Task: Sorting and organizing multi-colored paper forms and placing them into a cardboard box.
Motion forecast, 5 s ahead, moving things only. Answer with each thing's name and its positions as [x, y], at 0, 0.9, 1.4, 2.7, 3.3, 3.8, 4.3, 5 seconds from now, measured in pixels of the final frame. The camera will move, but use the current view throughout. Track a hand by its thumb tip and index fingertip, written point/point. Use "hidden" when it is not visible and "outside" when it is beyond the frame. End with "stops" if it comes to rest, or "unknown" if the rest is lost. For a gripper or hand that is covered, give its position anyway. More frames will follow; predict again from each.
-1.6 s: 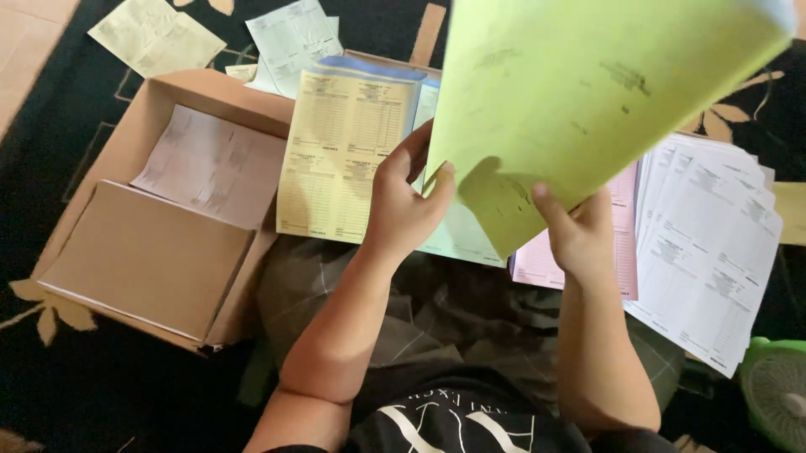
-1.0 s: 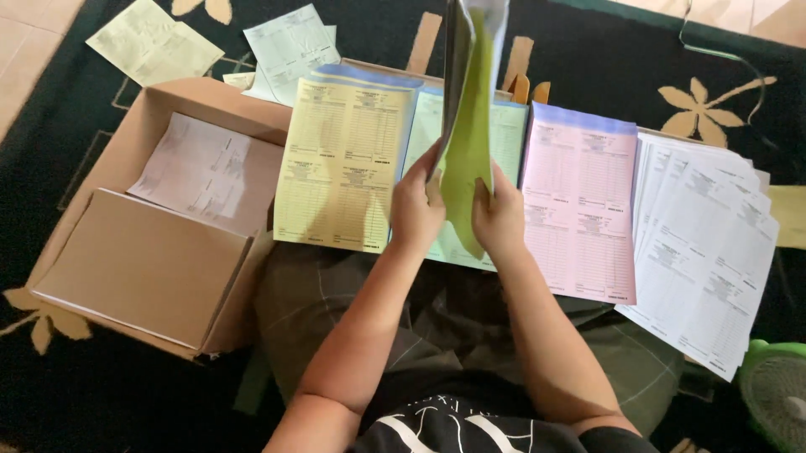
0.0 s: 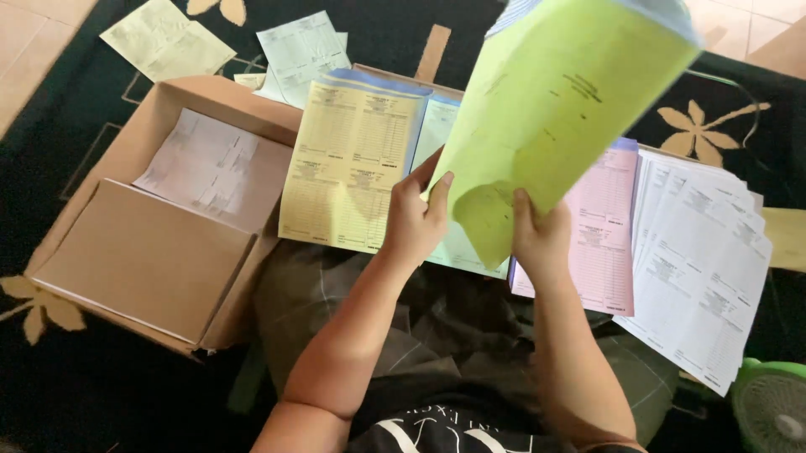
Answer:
thick stack of collated multi-colored forms: [548, 120] [559, 110] [508, 144] [536, 112] [527, 190] [513, 164] [521, 158] [519, 182]
left hand: [448, 176]/[453, 142] [457, 169]/[457, 141] [443, 174]/[416, 154] [455, 175]/[448, 147] [439, 169]/[447, 135] [431, 163]/[417, 149] [441, 193]/[439, 180] [462, 209]/[442, 172]
right hand: [522, 191]/[525, 171] [531, 186]/[536, 171] [533, 164]/[547, 147] [533, 178]/[532, 167] [584, 186]/[711, 184] [574, 180]/[576, 174] [533, 196]/[537, 188] [559, 227]/[574, 185]

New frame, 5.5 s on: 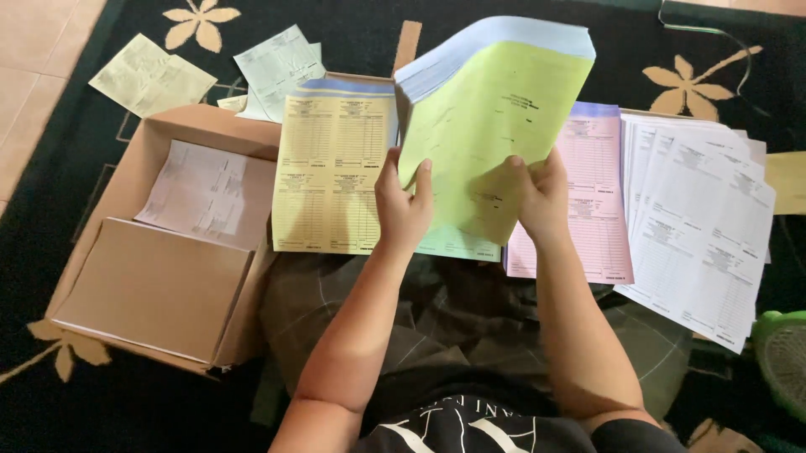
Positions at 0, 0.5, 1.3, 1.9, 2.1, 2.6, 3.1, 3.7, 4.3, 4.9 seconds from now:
thick stack of collated multi-colored forms: [489, 132] [488, 151] [519, 135] [436, 236] [437, 234] [468, 258] [487, 185] [485, 191] [483, 184] [440, 166]
brown kraft paper sheet: hidden hidden hidden [424, 249] [431, 250] [464, 274] [472, 195] [457, 203] [455, 195] [416, 176]
left hand: [426, 165]/[418, 154] [405, 165]/[393, 139] [422, 176]/[410, 161] [383, 279]/[381, 265] [384, 287]/[379, 271] [389, 312]/[388, 286] [385, 197]/[374, 174] [366, 191]/[348, 158] [364, 193]/[339, 160] [312, 204]/[322, 169]
right hand: [515, 159]/[515, 131] [531, 168]/[536, 146] [499, 170]/[512, 149] [440, 300]/[419, 283] [439, 339]/[440, 288] [584, 258]/[559, 259] [535, 222]/[549, 203] [550, 214]/[560, 204] [527, 221]/[534, 209] [530, 213]/[524, 212]

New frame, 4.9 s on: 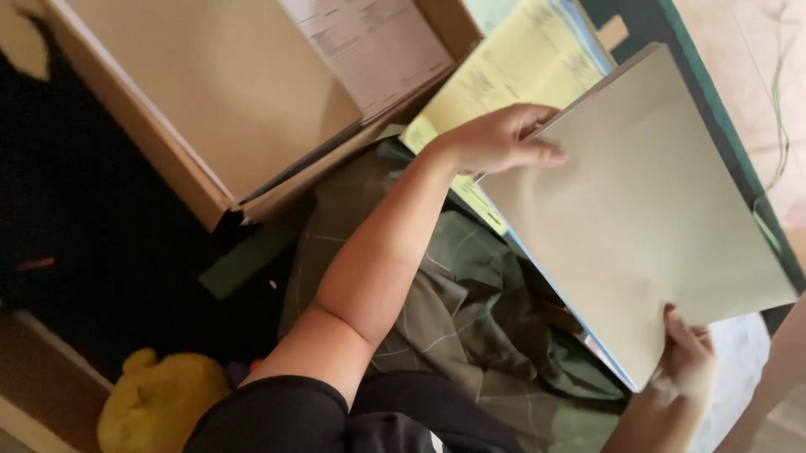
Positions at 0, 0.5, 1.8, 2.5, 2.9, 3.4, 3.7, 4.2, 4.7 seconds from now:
thick stack of collated multi-colored forms: [636, 208] [532, 26] [383, 31] [383, 34] [351, 4] stops
brown kraft paper sheet: [639, 208] [534, 25] [378, 30] [379, 33] [382, 21] [563, 261] [548, 333] [680, 424] outside
left hand: [566, 156]/[565, 117] outside [223, 71]/[184, 14] [222, 72]/[184, 17] [218, 67]/[180, 10] [313, 198]/[329, 197] [518, 345]/[495, 313] outside [644, 427]/[669, 421]
right hand: [670, 312]/[662, 307] [542, 89]/[546, 66] [404, 64]/[406, 57] [391, 60]/[448, 45] [411, 25]/[450, 18] [622, 360]/[637, 338] outside/[572, 409] outside outside

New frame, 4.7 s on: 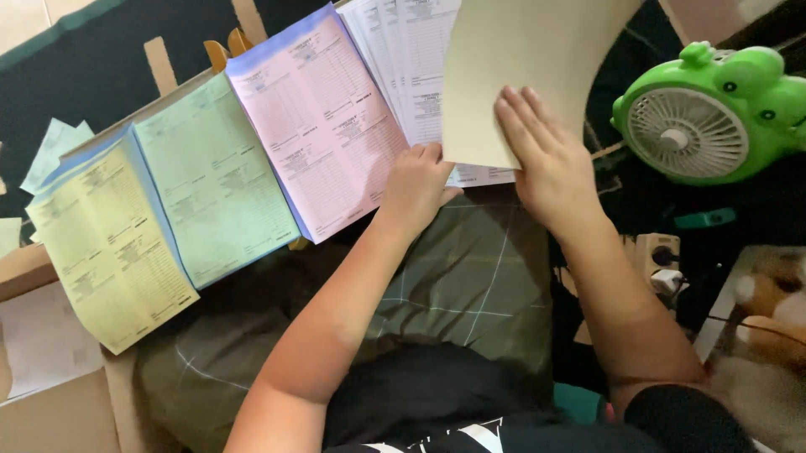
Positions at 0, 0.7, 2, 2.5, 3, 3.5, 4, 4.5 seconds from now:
brown kraft paper sheet: [529, 63] [469, 69] [163, 132] [178, 187] [174, 191] [162, 206] [166, 201] [148, 203]
left hand: [455, 192]/[447, 168] [434, 167]/[430, 161] [226, 272]/[201, 249] [227, 278]/[200, 258] [210, 273]/[208, 276] [226, 273]/[222, 275] [232, 275]/[222, 270] [193, 282]/[187, 266]
right hand: [523, 142]/[496, 101] [488, 164]/[469, 140] [239, 165]/[204, 155] [235, 244]/[219, 235] [234, 251]/[215, 239] [226, 282]/[199, 255] [239, 277]/[203, 252] [210, 265]/[195, 251]

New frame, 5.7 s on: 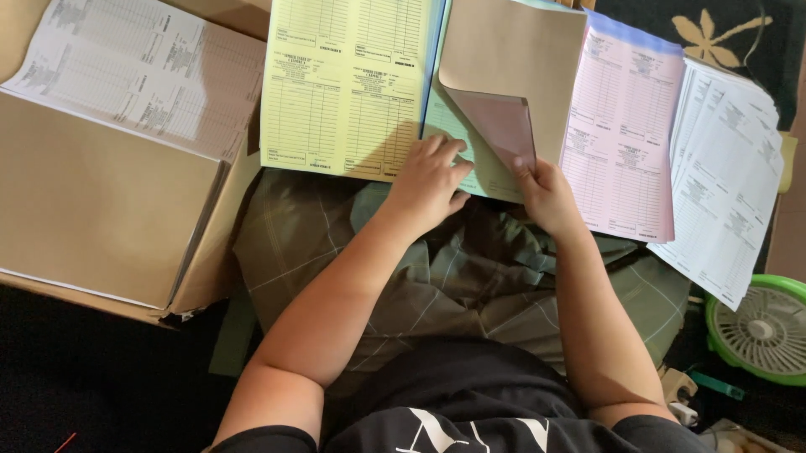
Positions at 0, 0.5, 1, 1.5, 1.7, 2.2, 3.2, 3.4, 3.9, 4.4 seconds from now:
brown kraft paper sheet: [514, 69] [515, 71] [517, 73] [515, 73] [514, 74] [513, 81] [512, 88] [512, 88] [512, 85] [514, 75]
left hand: [462, 195]/[468, 169] [452, 193]/[470, 168] [453, 193]/[475, 169] [457, 195]/[471, 170] [455, 195]/[472, 170] [456, 193]/[472, 169] [458, 192]/[470, 169] [460, 192]/[469, 169] [466, 201]/[468, 170] [446, 153]/[454, 143]
right hand: [515, 161]/[524, 191] [514, 163]/[525, 192] [514, 163]/[524, 193] [515, 163]/[524, 192] [515, 163]/[525, 192] [504, 172]/[499, 155] [482, 205]/[487, 154] [482, 205]/[487, 155] [483, 197]/[487, 154] [507, 174]/[507, 176]

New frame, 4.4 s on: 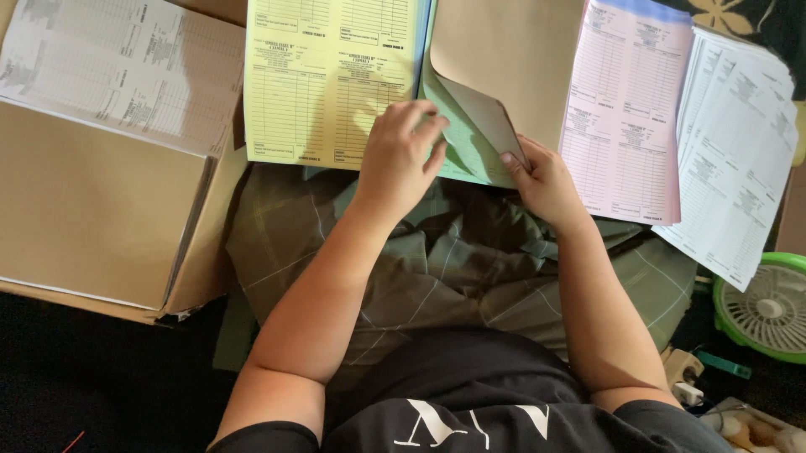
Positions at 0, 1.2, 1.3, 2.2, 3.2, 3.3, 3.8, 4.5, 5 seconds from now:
brown kraft paper sheet: [509, 53] [513, 51] [513, 51] [511, 56] [512, 34] [511, 31] [512, 34] [520, 41] [531, 51]
left hand: [438, 140]/[446, 128] [462, 164]/[440, 122] [464, 166]/[440, 122] [452, 143]/[450, 146] [456, 145]/[449, 146] [476, 155]/[476, 154] [470, 184]/[472, 167] [474, 176]/[462, 167] [470, 168]/[459, 166]
right hand: [504, 158]/[504, 160] [498, 157]/[498, 137] [497, 158]/[496, 137] [495, 157]/[494, 138] [519, 130]/[510, 163] [528, 130]/[516, 155] [526, 135]/[516, 157] [509, 145]/[505, 148] [504, 147]/[503, 145]

